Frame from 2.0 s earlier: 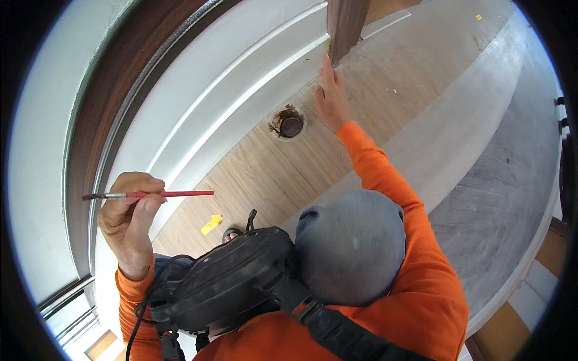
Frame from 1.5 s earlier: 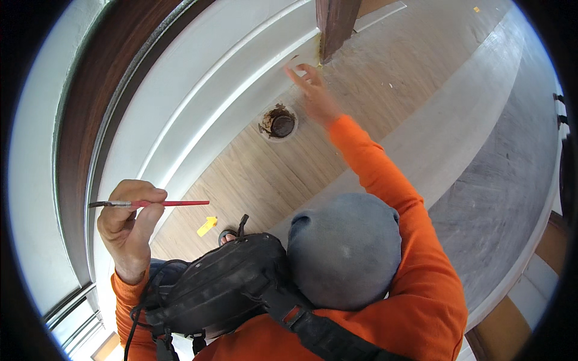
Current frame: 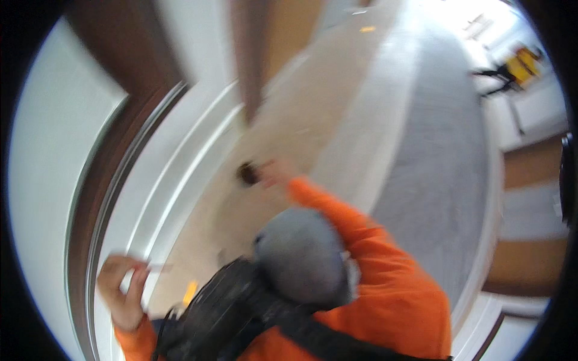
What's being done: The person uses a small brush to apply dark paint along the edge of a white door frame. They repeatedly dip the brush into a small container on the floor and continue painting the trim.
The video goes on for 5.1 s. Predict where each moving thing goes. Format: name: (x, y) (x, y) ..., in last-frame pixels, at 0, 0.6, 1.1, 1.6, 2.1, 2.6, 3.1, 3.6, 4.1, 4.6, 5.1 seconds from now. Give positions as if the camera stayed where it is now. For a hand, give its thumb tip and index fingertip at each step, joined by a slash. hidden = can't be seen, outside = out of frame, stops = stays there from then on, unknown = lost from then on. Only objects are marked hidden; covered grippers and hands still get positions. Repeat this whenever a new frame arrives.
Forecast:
small red-handled paintbrush: (141, 266) (151, 264) (161, 240) (135, 260) (143, 262) (148, 259) (147, 248) (154, 250) (155, 254) (146, 271) (139, 281)
plastic cup of dark brown paint: (248, 174) (282, 169) stops
left hand: (143, 273)/(138, 269) (160, 263)/(156, 258) (176, 245)/(171, 237) (142, 260)/(139, 258) (154, 265)/(149, 259) (160, 260)/(155, 254) (160, 253)/(154, 248) (161, 255)/(157, 252) (174, 261)/(159, 260) (165, 277)/(150, 277) (151, 282)/(145, 285)
right hand: (265, 171)/(267, 173) (294, 155)/(292, 151) (216, 152)/(227, 147) (225, 146)/(232, 139) (216, 153)/(229, 144) (224, 143)/(239, 136) (219, 149)/(234, 139) (218, 152)/(234, 142) (226, 158)/(233, 148) (237, 143)/(240, 137) (254, 128)/(254, 125)

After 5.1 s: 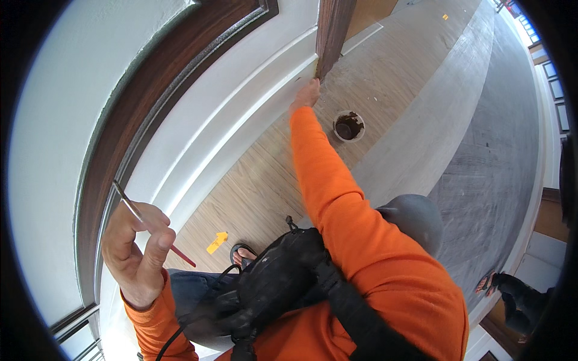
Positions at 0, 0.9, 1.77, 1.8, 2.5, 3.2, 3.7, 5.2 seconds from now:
small red-handled paintbrush: (152, 229) (168, 211) (264, 135) (273, 131) (374, 116) (365, 124) (322, 142) (314, 137)
plastic cup of dark brown paint: (349, 126) (349, 126) (349, 126) (349, 126) (349, 126) (345, 127) (294, 137) (276, 151)
left hand: (168, 232)/(159, 235) (191, 220)/(173, 218) (266, 130)/(266, 135) (275, 124)/(275, 131) (343, 158)/(330, 150) (348, 146)/(338, 112) (300, 154)/(283, 124) (256, 203)/(245, 170)
right hand: (313, 78)/(312, 76) (311, 96)/(308, 95) (298, 157)/(298, 146) (307, 151)/(306, 138) (387, 108)/(382, 109) (359, 121)/(358, 119) (332, 141)/(327, 137) (336, 123)/(328, 128)

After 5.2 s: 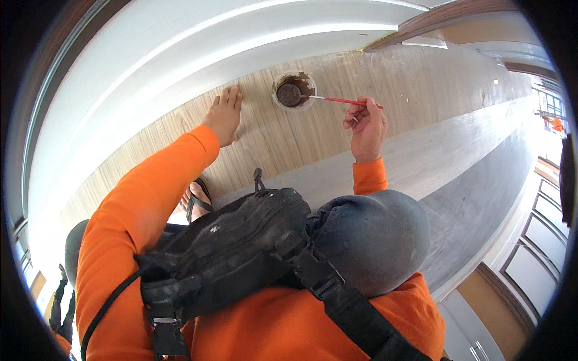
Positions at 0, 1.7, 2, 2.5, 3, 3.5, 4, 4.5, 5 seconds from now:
small red-handled paintbrush: (341, 100) (375, 75) (374, 74) (375, 75) (373, 75) (373, 74) (375, 77) (377, 77) (381, 76)
right hand: (373, 101)/(361, 101) (378, 85)/(380, 81) (378, 84)/(379, 80) (379, 86)/(380, 82) (378, 85)/(380, 82) (377, 85)/(379, 81) (379, 88)/(381, 83) (380, 88)/(382, 83) (384, 89)/(385, 85)

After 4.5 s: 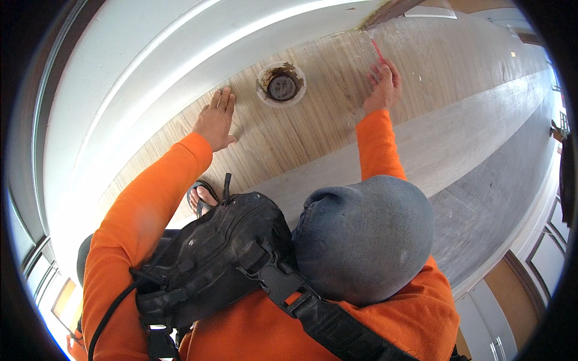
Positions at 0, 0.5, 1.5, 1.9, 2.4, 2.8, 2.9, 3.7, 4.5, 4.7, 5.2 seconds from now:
small red-handled paintbrush: (379, 54) (383, 53) (377, 54) (384, 54) (365, 55) (356, 57) (354, 56) (351, 52) stops
right hand: (384, 66)/(386, 61) (389, 67)/(389, 63) (384, 65)/(383, 65) (387, 64)/(385, 63) (365, 69)/(363, 70) (355, 63)/(352, 64) (353, 62)/(350, 64) (350, 55)/(348, 60) stops

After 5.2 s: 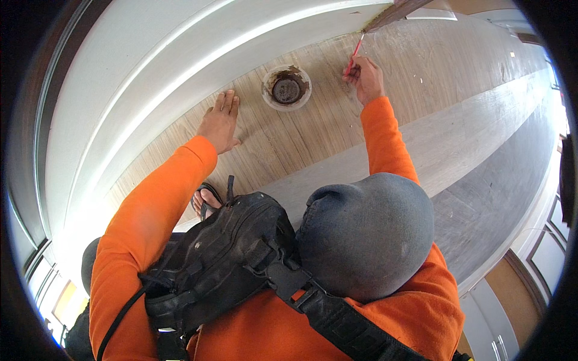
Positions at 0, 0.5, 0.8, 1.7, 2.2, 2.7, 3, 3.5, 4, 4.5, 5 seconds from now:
small red-handled paintbrush: (355, 53) (355, 53) (355, 52) (360, 49) (361, 47) (363, 45) (365, 44) (367, 41) (370, 40) (371, 49) (376, 44)
right hand: (355, 57)/(353, 60) (356, 57)/(353, 59) (358, 56)/(354, 57) (360, 54)/(358, 56) (362, 52)/(359, 53) (364, 51)/(361, 51) (366, 49)/(362, 49) (369, 47)/(365, 47) (372, 45)/(369, 44) (371, 58)/(368, 57) (375, 51)/(373, 51)

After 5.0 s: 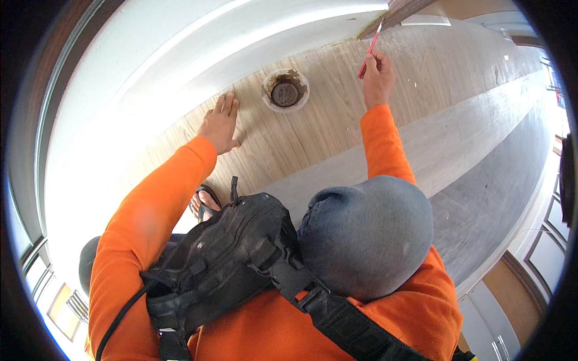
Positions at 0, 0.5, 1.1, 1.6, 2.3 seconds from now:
small red-handled paintbrush: (370, 49) (365, 53) (370, 58) (371, 62) (472, 141)
right hand: (370, 56)/(368, 56) (364, 59)/(362, 60) (369, 63)/(367, 64) (373, 65)/(370, 66) (458, 166)/(456, 161)

